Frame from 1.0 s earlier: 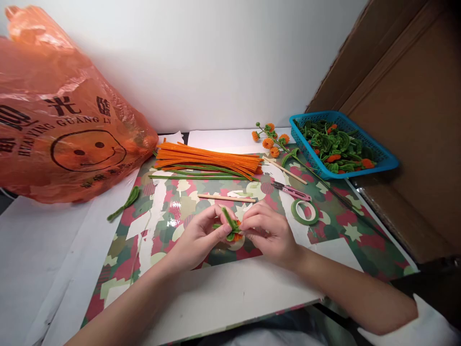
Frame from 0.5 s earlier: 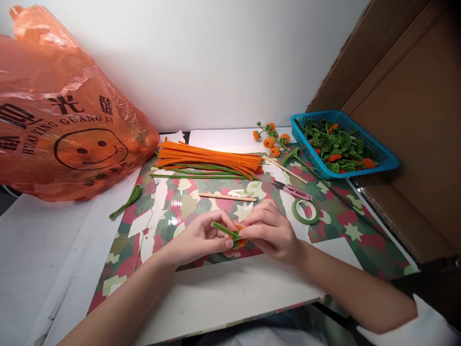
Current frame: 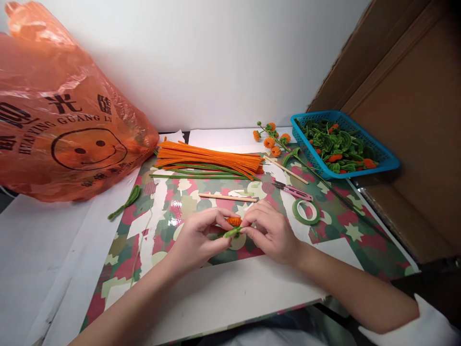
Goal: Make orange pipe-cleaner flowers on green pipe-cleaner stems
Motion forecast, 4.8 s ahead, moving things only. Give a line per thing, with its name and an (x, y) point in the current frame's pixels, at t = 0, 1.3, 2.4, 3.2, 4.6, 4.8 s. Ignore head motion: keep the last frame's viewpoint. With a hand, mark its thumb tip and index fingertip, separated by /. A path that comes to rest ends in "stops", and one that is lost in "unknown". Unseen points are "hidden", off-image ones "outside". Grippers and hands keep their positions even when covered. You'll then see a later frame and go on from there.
orange pipe-cleaner flower with green stem: (234, 227) (235, 217) (231, 213) (234, 215) stops
left hand: (232, 234)/(228, 237) (237, 221)/(232, 233) (232, 213)/(226, 226) (235, 216)/(230, 229) (239, 217)/(233, 231) (242, 216)/(234, 229)
right hand: (243, 226)/(244, 233) (246, 219)/(245, 227) (242, 222)/(240, 222) (241, 220)/(241, 221) (244, 216)/(253, 233) (245, 214)/(243, 209)

